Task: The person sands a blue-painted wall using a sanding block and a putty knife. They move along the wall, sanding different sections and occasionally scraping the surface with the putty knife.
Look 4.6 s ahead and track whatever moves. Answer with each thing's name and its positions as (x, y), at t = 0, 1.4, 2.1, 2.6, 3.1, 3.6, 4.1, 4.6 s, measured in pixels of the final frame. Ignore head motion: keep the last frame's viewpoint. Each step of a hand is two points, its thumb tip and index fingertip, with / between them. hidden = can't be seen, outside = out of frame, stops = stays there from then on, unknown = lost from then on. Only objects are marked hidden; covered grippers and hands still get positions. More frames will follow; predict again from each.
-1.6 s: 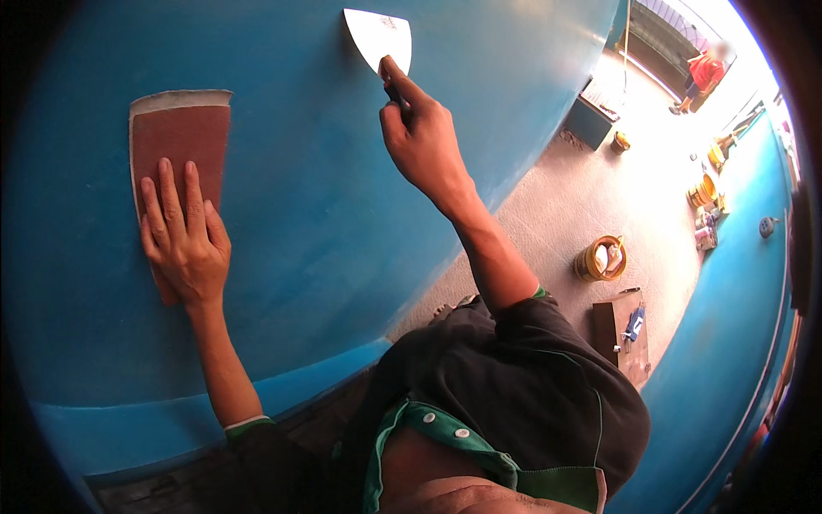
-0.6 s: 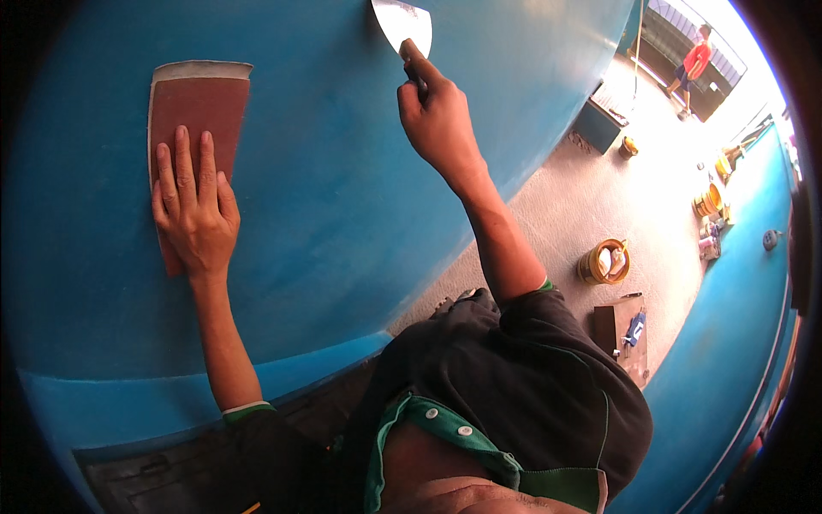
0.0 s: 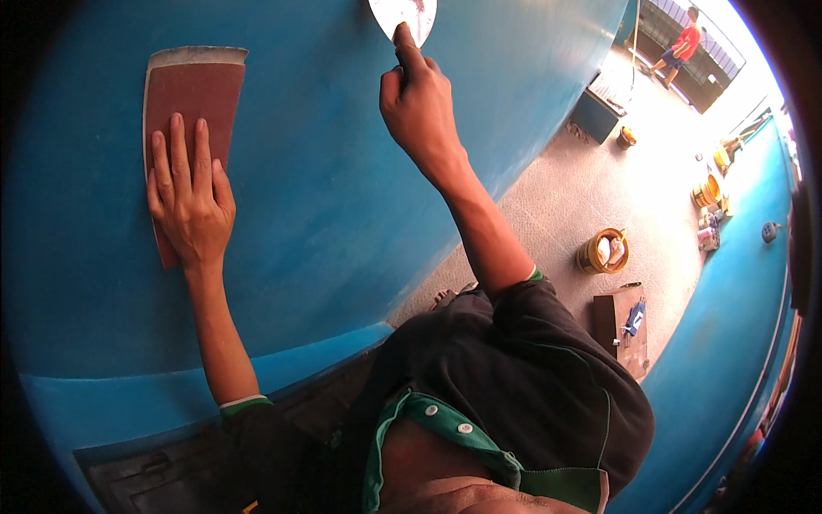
reddish-brown sandpaper sheet: (190, 139) (197, 148) stops
metal putty knife with black handle: (405, 31) (411, 15) (411, 19) (397, 30) (397, 35) (392, 35) (387, 33) (382, 97)
left hand: (213, 160)/(204, 121) (214, 169)/(210, 132) (214, 178)/(207, 143) (216, 183)/(204, 152) (213, 183)/(205, 147) (215, 178)/(207, 141) stops
right hand: (398, 74)/(407, 29) (400, 56)/(409, 16) (412, 62)/(414, 23) (401, 72)/(404, 27) (398, 80)/(402, 34) (386, 76)/(393, 34) (386, 71)/(389, 34) (394, 137)/(388, 98)

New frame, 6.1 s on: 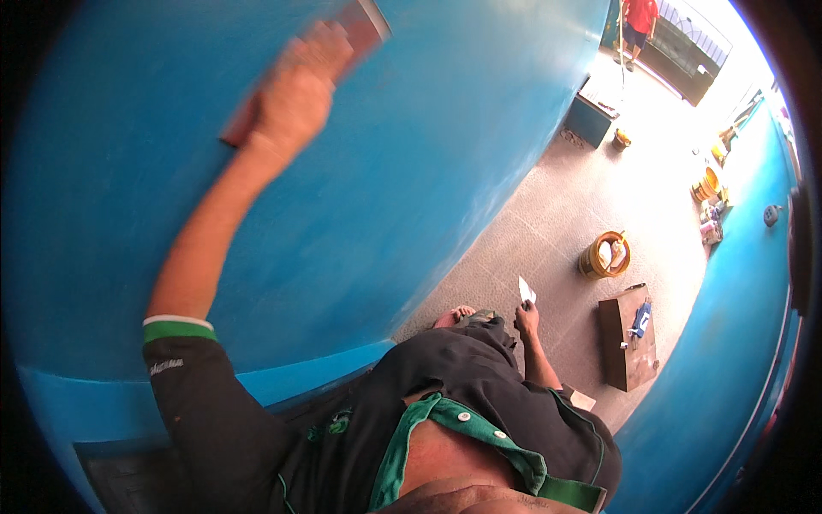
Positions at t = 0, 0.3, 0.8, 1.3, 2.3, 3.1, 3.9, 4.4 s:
reddish-brown sandpaper sheet: (312, 71) (220, 61) (198, 140) (79, 282) (211, 344) (248, 331) (249, 362) (232, 348)
metal putty knife with black handle: (528, 297) (499, 244) (416, 135) stops
left hand: (330, 75)/(347, 40) (280, 59)/(286, 15) (217, 160)/(206, 121) (106, 256)/(68, 249) (226, 321)/(203, 342) (264, 320)/(237, 339) (250, 352)/(241, 361) (252, 321)/(229, 341)
right hand: (519, 306)/(526, 298) (494, 263)/(499, 248) (417, 167)/(422, 137) (416, 173)/(420, 145) (427, 176)/(428, 147) (419, 174)/(424, 146) stops

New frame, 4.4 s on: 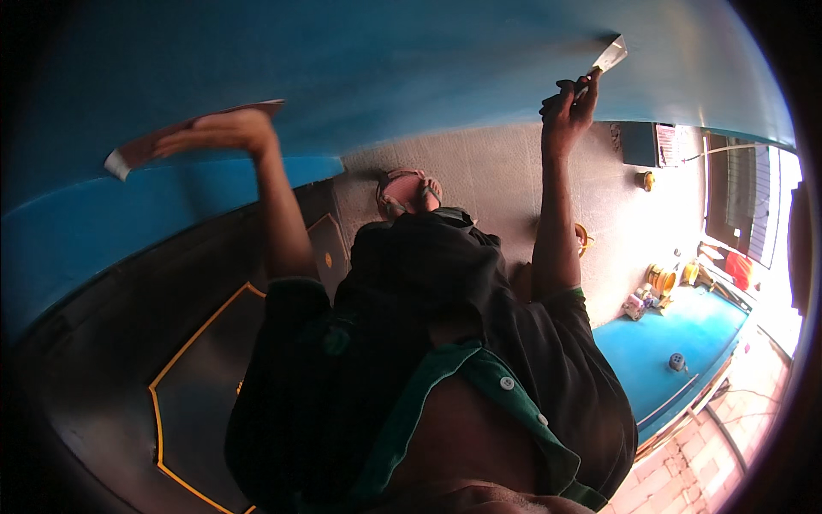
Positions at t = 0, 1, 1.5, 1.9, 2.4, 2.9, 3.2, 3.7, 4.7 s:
reddish-brown sandpaper sheet: (187, 134) (322, 55) (192, 61) (199, 107) (223, 128) (256, 102) (383, 32) (336, 3) outside
metal putty knife with black handle: (601, 64) (508, 87) (521, 183) (520, 229) (537, 177) (522, 188) (515, 171) stops
left hand: (235, 101)/(188, 121) (359, 65)/(307, 59) (261, 46)/(178, 59) (239, 85)/(176, 107) (236, 109)/(205, 127) (308, 80)/(248, 93) (395, 60)/(368, 31) (382, 33)/outside outside
right hand: (568, 86)/(594, 72) (482, 111)/(504, 94) (507, 191)/(517, 186) (512, 230)/(520, 228) (526, 186)/(538, 179) (513, 193)/(523, 187) (507, 173)/(515, 169) (503, 183)/(512, 180) (501, 191)/(517, 180)

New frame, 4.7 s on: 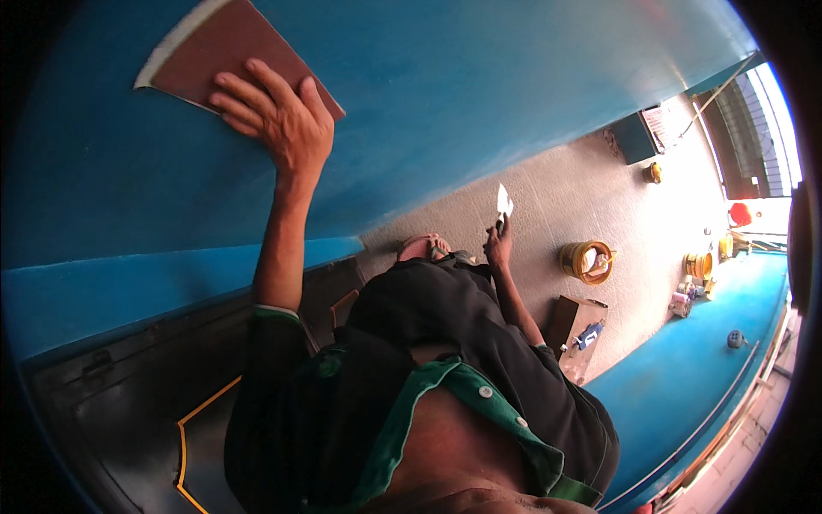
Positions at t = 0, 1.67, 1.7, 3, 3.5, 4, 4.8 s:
reddish-brown sandpaper sheet: (238, 67) (409, 12) (409, 11) (415, 8) (414, 45) (410, 49) (408, 42)
metal putty knife with black handle: (503, 209) (477, 128) (478, 120) (488, 109) (490, 103) (481, 101) (506, 51)
left hand: (323, 82)/(272, 63) (442, 54)/(434, 18) (443, 55)/(434, 19) (438, 59)/(435, 20) (430, 83)/(424, 50) stops
right hand: (493, 228)/(506, 213) (473, 162)/(486, 138) (473, 155)/(486, 130) (483, 136)/(491, 106) (486, 135)/(493, 105) (476, 133)/(486, 103) (498, 91)/(508, 59)

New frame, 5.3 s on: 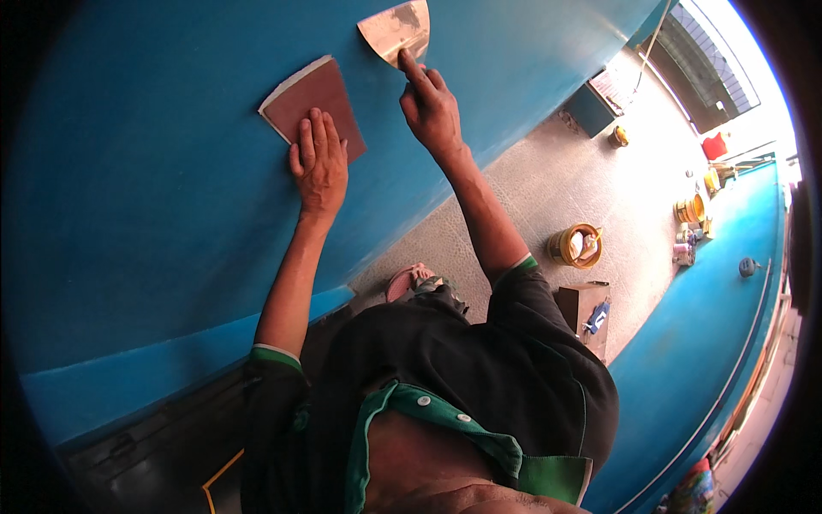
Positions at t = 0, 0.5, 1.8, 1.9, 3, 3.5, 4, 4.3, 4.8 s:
reddish-brown sandpaper sheet: (315, 112) (318, 111) (329, 107) (329, 107) (330, 104) (332, 103) (330, 97) (405, 84) (403, 53)
metal putty knife with black handle: (403, 49) (400, 41) (446, 151) (444, 147) (377, 122) (387, 118) (367, 123) (293, 227) (270, 307)
left hand: (342, 142)/(324, 115) (343, 140)/(327, 114) (350, 141)/(337, 110) (352, 144)/(338, 110) (376, 158)/(359, 152) (377, 156)/(359, 146) (375, 167)/(359, 141) (310, 248)/(306, 236) (291, 321)/(289, 311)
right hand: (411, 97)/(408, 59) (410, 92)/(405, 53) (425, 185)/(429, 174) (421, 175)/(426, 161) (358, 169)/(386, 130) (356, 172)/(369, 136) (331, 164)/(348, 119) (377, 129)/(407, 83) (377, 93)/(400, 55)

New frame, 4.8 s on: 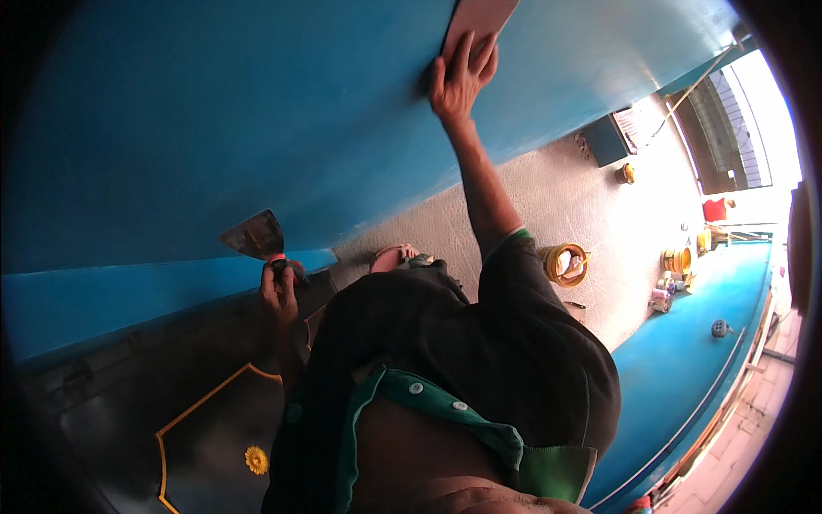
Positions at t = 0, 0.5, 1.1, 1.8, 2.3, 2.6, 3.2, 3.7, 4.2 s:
reddish-brown sandpaper sheet: (473, 32) (452, 82) (426, 30) (453, 78) (423, 29) (459, 128) (489, 50) (481, 48) (438, 130)
metal putty knife with black handle: (267, 249) (267, 264) (268, 277) (264, 274) (265, 269) (260, 272) (258, 278) (268, 258) (261, 266)
left hand: (287, 269)/(286, 258) (285, 283)/(288, 274) (290, 286)/(295, 282) (281, 292)/(283, 283) (282, 286)/(287, 286) (280, 294)/(277, 285) (275, 292)/(278, 287) (282, 281)/(285, 278) (279, 283)/(280, 278)
right hand: (437, 61)/(469, 34) (428, 92)/(452, 67) (439, 15)/outside (449, 67)/(476, 57) outside (478, 105)/(493, 104) (515, 35)/(541, 31) (520, 15)/(544, 4) (470, 111)/(483, 112)

